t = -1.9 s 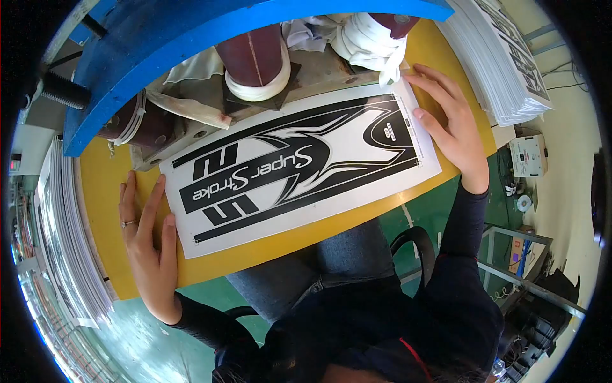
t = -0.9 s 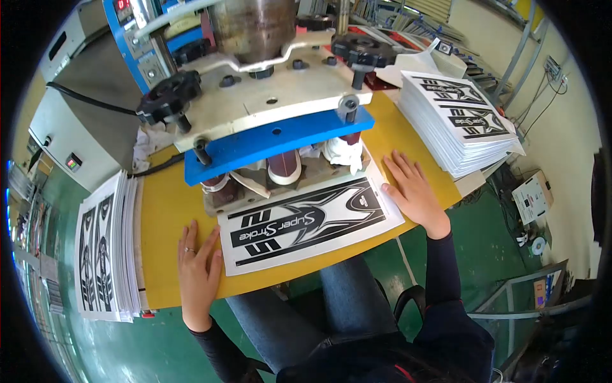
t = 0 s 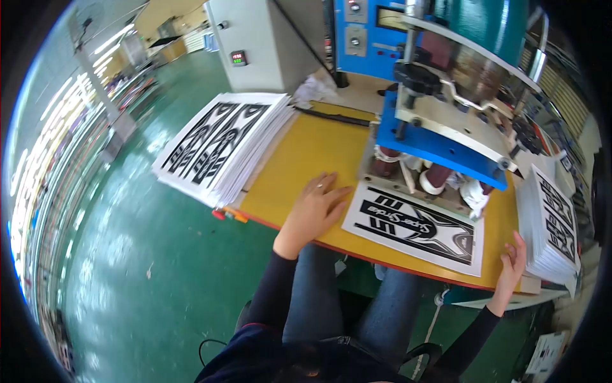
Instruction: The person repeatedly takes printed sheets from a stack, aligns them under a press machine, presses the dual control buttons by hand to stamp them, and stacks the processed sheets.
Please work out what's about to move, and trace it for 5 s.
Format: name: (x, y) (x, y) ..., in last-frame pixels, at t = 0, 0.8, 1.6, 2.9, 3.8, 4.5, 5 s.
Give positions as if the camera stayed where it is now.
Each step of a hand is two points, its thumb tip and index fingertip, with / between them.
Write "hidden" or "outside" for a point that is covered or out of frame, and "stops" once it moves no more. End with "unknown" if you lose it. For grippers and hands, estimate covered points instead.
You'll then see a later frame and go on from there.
black-and-white printed sheet: (417, 224) (417, 224) (417, 224) (420, 211) (418, 205) (417, 205) (415, 211)
left hand: (341, 205)/(348, 188) (341, 203)/(348, 189) (339, 203)/(344, 190) (342, 217)/(349, 208) (351, 204)/(360, 186) (349, 204)/(360, 186) unknown
right hand: (505, 257)/(515, 234) (506, 249)/(508, 249) (506, 246)/(507, 250) (482, 247)/(482, 236) (483, 238)/(483, 225) stops

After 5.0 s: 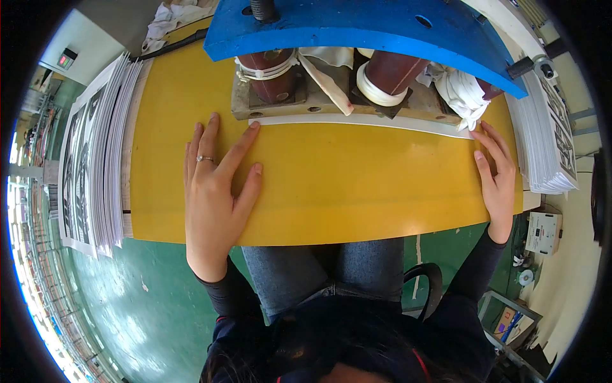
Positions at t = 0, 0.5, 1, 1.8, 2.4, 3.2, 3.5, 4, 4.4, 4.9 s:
black-and-white printed sheet: (363, 120) (365, 120) (381, 121) (383, 119) (381, 122) (370, 121) (374, 120) (376, 121) (376, 120) (383, 121)

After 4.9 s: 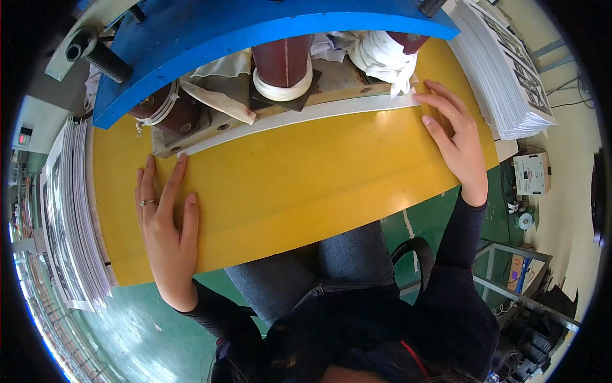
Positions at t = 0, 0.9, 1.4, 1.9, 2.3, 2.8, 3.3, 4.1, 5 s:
black-and-white printed sheet: (298, 115) (279, 118) (279, 118) (279, 118) (279, 118) (279, 118) (279, 118) (277, 121) (114, 197)
left hand: (185, 196)/(181, 160) (187, 200)/(174, 165) (180, 202)/(168, 177) (168, 208)/(162, 199) (168, 208)/(162, 205) (169, 207)/(164, 206) (167, 233)/(164, 219) (183, 203)/(173, 173) unknown
right hand: (428, 118)/(420, 98) (431, 117)/(431, 82) (435, 118)/(438, 83) (440, 117)/(439, 83) (468, 110)/(459, 80) (469, 110)/(458, 83) (467, 113)/(455, 87) (458, 120)/(448, 96) (462, 118)/(449, 97)

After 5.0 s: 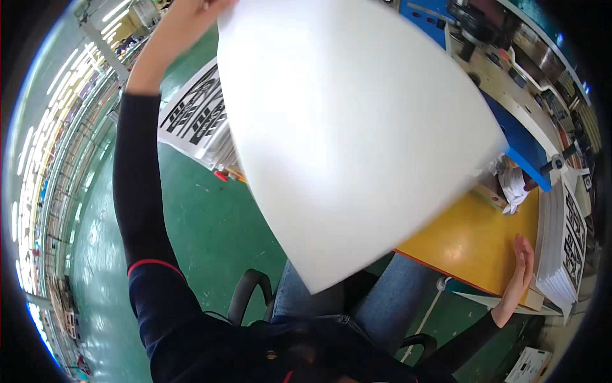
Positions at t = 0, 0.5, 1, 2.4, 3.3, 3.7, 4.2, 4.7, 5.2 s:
black-and-white printed sheet: (344, 129) (183, 70) (202, 89) (253, 82) stops
black-and-white printed sheet: (575, 237) (575, 237) (575, 237) (561, 233) (444, 203) (439, 207) stops
left hand: (225, 1)/outside (163, 139)/(163, 126) (178, 143)/(189, 118) (280, 162)/(300, 153) (361, 182)/(375, 166) (364, 178)/(379, 159) stops
right hand: (522, 254)/(522, 238) (523, 254)/(522, 239) (525, 253)/(524, 238) (544, 267)/(547, 253) (496, 256)/(499, 242) (503, 241)/(508, 223) stops

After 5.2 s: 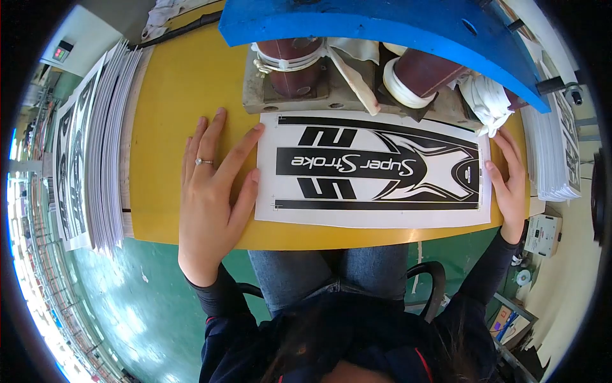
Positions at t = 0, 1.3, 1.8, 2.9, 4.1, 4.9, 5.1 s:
black-and-white printed sheet: (376, 166) (381, 167) (383, 168) (384, 168) (385, 166) (396, 169) (397, 169)

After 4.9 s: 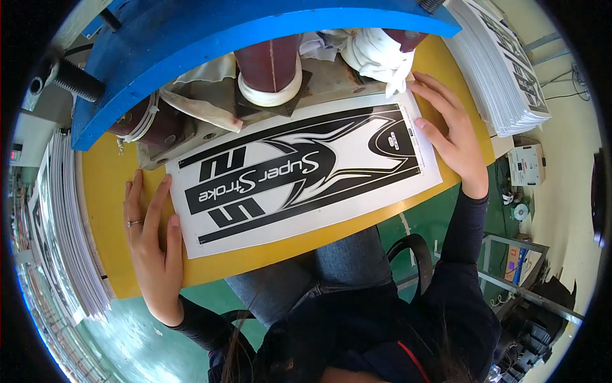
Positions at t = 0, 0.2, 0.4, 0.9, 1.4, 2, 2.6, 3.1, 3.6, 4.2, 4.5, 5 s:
black-and-white printed sheet: (304, 169) (305, 168) (297, 160) (297, 160) (297, 160) (297, 160) (297, 160) (297, 160) (290, 128) (279, 124) stops
left hand: (167, 216)/(165, 181) (168, 216)/(165, 180) (169, 219)/(166, 182) (173, 271)/(166, 247) unknown
right hand: (418, 121)/(412, 87) (418, 120)/(413, 83) (421, 121)/(420, 80) (428, 118)/(425, 83) (432, 115)/(430, 81) (424, 121)/(430, 87) (423, 123)/(430, 88) (433, 122)/(432, 93) (429, 132)/(421, 111) (424, 117)/(413, 94) stops

